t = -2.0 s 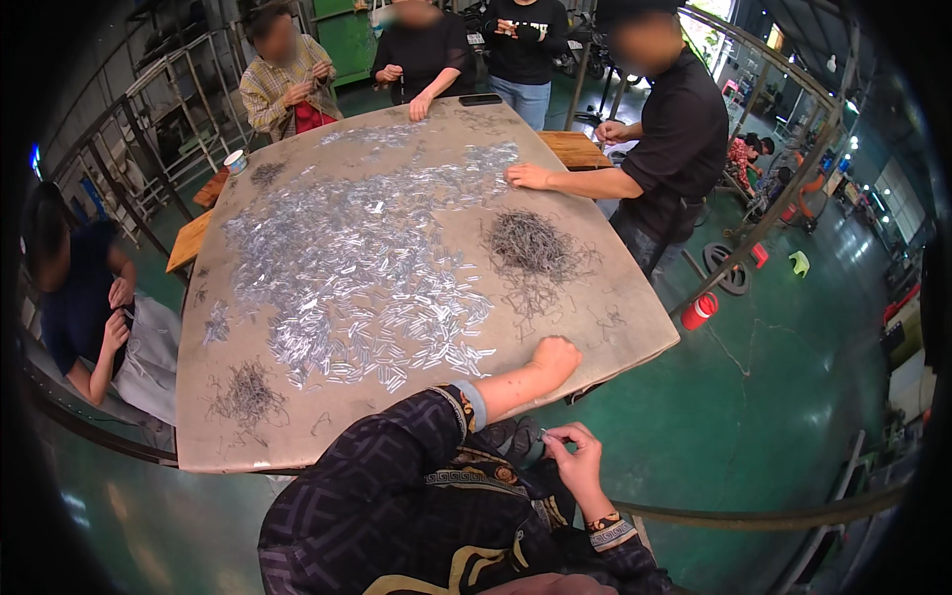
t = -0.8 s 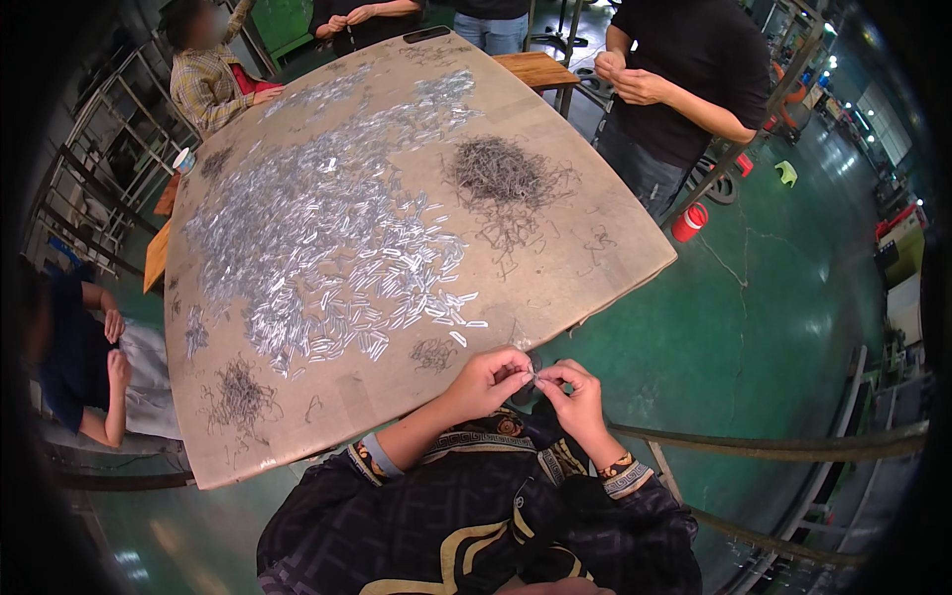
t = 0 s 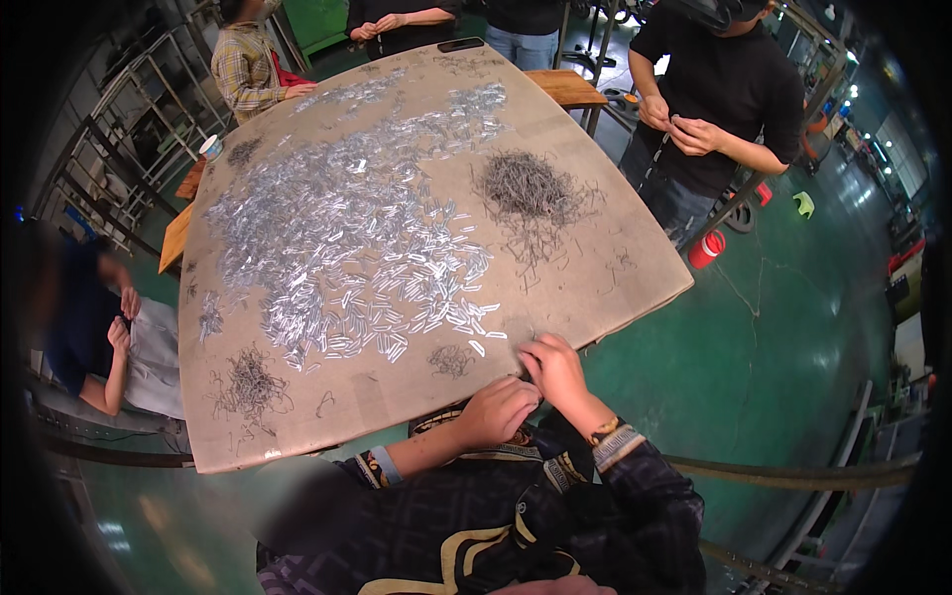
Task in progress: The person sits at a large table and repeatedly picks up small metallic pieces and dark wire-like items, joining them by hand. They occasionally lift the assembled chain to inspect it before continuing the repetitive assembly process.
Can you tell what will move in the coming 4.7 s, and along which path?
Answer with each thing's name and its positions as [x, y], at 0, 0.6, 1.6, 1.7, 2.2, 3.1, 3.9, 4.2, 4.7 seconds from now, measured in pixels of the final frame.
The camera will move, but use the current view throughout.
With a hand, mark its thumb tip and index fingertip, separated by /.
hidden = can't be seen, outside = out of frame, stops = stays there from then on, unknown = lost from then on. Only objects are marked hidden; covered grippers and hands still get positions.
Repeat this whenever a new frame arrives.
small silver metal link: [476, 348] [476, 348] [476, 348] [476, 348] [476, 348] [476, 348] [476, 348] [473, 342] [510, 329]
left hand: [530, 406]/[532, 400] [529, 406]/[530, 402] [546, 399]/[542, 393] [545, 402]/[544, 396] [554, 334]/[551, 328] [548, 383]/[546, 380] [539, 413]/[541, 407] [536, 412]/[538, 407] [541, 403]/[542, 400]
right hand: [523, 358]/[522, 350] [504, 339]/[505, 336] [558, 388]/[556, 379] [560, 391]/[561, 384] [569, 388]/[570, 383] [556, 388]/[557, 384] [492, 355]/[498, 344] [479, 349]/[484, 340] [512, 336]/[510, 330]

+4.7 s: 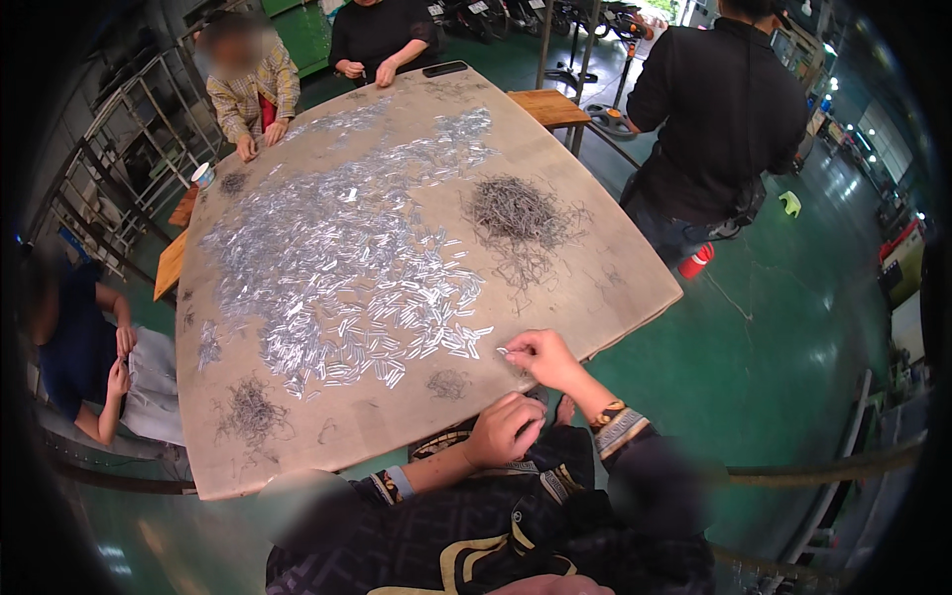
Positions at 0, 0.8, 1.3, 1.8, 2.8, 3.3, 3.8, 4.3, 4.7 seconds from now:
chain of metal links and wire hooks: hidden [556, 399] [565, 401] [563, 405] [558, 403] [554, 406] [544, 407] [535, 407] [536, 409]
small silver metal link: [503, 351] [563, 393] hidden hidden hidden hidden hidden hidden hidden
left hand: [537, 421]/[538, 418] [551, 412]/[548, 408] [497, 335]/[508, 318] [484, 300]/[487, 295] [526, 327]/[523, 325] [505, 342]/[505, 340] [482, 362]/[484, 359] [530, 407]/[528, 407] [532, 405]/[528, 406]
right hand: [505, 358]/[504, 352] [562, 397]/[558, 393] [566, 405]/[566, 403] [565, 409]/[564, 406] [560, 407]/[559, 404] [557, 409]/[556, 406] [548, 408]/[546, 405] [541, 413]/[542, 404] [542, 414]/[543, 408]

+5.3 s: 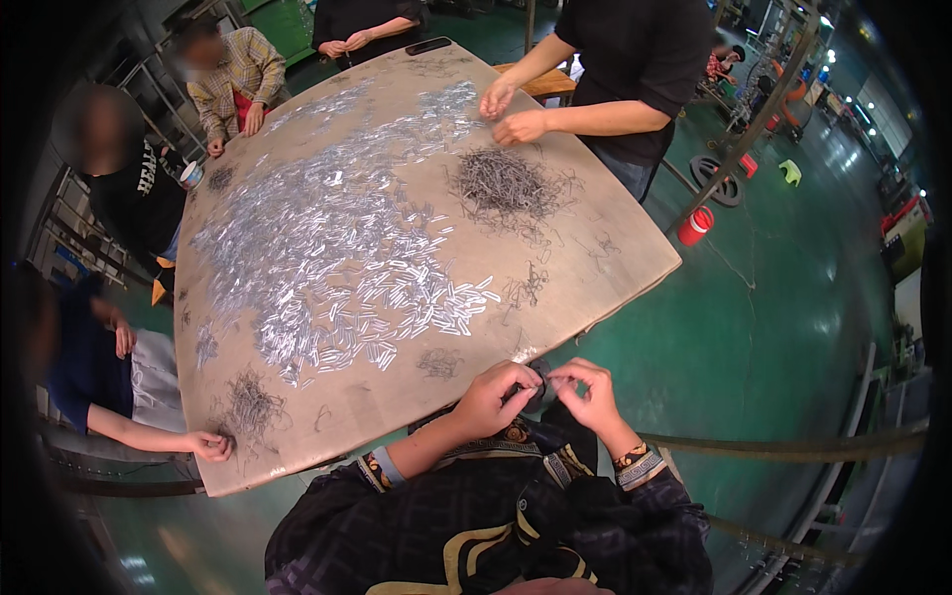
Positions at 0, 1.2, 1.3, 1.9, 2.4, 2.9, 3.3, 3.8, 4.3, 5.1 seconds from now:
chain of metal links and wire hooks: [543, 382] hidden hidden [540, 382] [545, 376] [544, 377] [535, 377] [534, 364] [538, 364] [543, 363]
small silver metal link: hidden [517, 329] [533, 345] [541, 376] hidden hidden hidden hidden hidden hidden
small silver metal link: hidden hidden hidden hidden hidden hidden hidden hidden [485, 285] [543, 356]
left hand: [529, 392]/[529, 386] [532, 398]/[528, 392] [532, 396]/[529, 389] [535, 396]/[529, 391] [505, 315]/[499, 310] [493, 325]/[495, 318] [527, 377]/[526, 373] [526, 385]/[525, 380] [527, 402]/[526, 395] [536, 384]/[534, 379]
right hand: [549, 382]/[551, 377] [523, 336]/[524, 331] [535, 351]/[534, 349] [546, 383]/[547, 379] [550, 382]/[551, 378] [549, 382]/[551, 378] [540, 383]/[542, 380] [539, 355]/[540, 352] [478, 307]/[482, 300] [545, 362]/[545, 356]

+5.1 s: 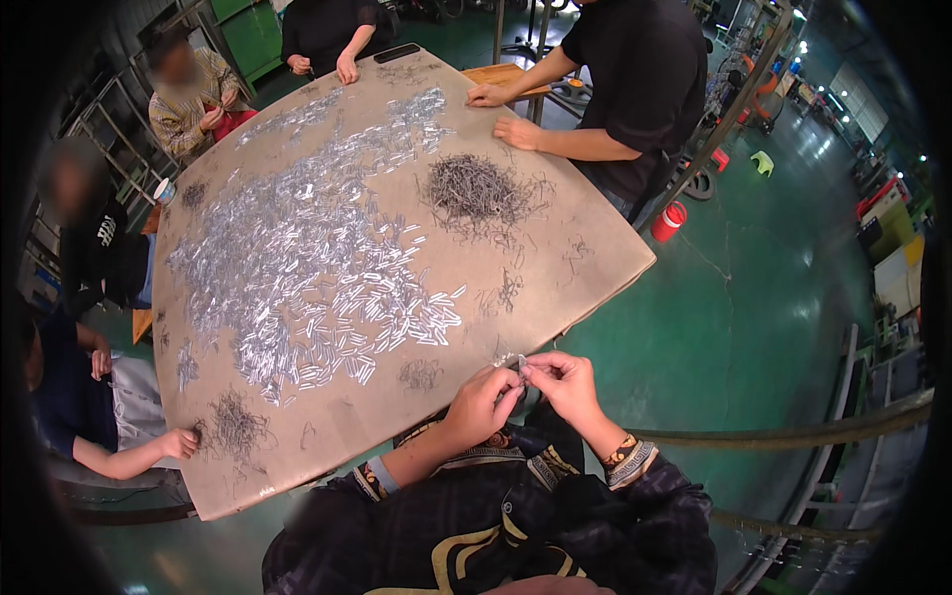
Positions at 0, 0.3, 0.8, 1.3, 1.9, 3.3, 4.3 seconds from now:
left hand: [516, 390]/[514, 385] [519, 390]/[515, 385] [487, 339]/[485, 336] [480, 320]/[476, 317] [479, 329]/[476, 326] [510, 391]/[507, 387] [509, 402]/[506, 397]
right hand: [524, 368]/[524, 361] [533, 378]/[531, 371] [536, 381]/[537, 377] [536, 380]/[538, 375] [531, 381]/[532, 375] [509, 336]/[508, 329] [462, 301]/[462, 299]

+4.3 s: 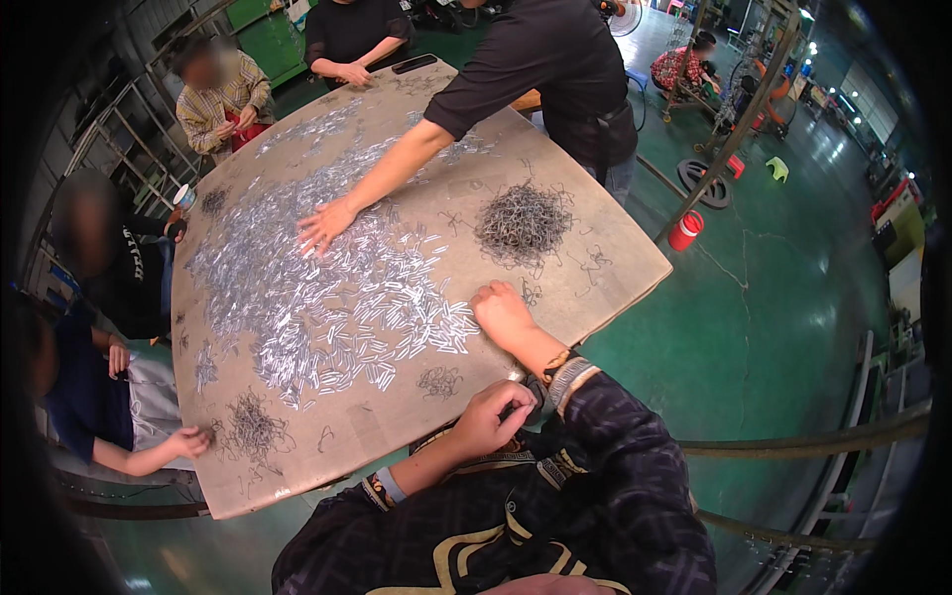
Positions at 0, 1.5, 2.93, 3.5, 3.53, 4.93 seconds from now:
left hand: [527, 410]/[524, 405] [533, 406]/[529, 401] [471, 346]/[468, 345] [438, 378]/[435, 378] [438, 381]/[434, 380] [528, 393]/[525, 388]
right hand: [482, 311]/[482, 309] [544, 393]/[543, 386] [550, 397]/[549, 391] [549, 398]/[548, 393] [549, 399]/[548, 394] [539, 399]/[539, 396]

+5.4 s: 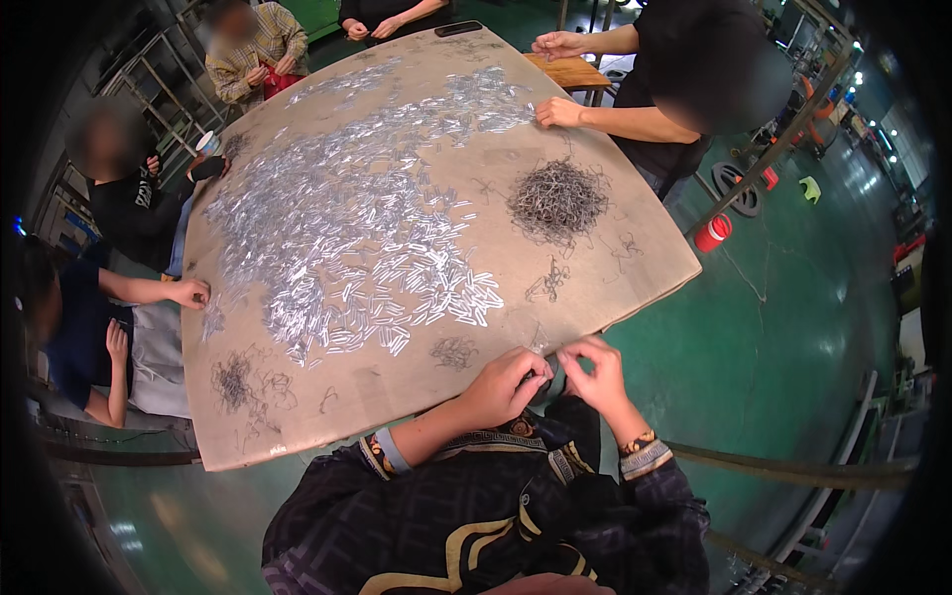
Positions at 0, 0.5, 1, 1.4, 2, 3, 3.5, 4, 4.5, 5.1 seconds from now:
small silver metal link: hidden hidden [517, 305] [558, 351] hidden hidden hidden hidden hidden hidden
left hand: [539, 378]/[541, 372] [536, 398]/[538, 393] [536, 385]/[539, 377] [549, 375]/[549, 367] [533, 341]/[534, 335] [530, 300]/[528, 297] [503, 325]/[502, 320] [496, 325]/[495, 322] [533, 365]/[531, 362] [538, 367]/[535, 362]
right hand: [559, 357]/[559, 354] [483, 308]/[487, 303] [521, 315]/[523, 309] [564, 360]/[565, 354] [565, 365]/[567, 360] [563, 368]/[564, 363] [557, 368]/[559, 364] stops

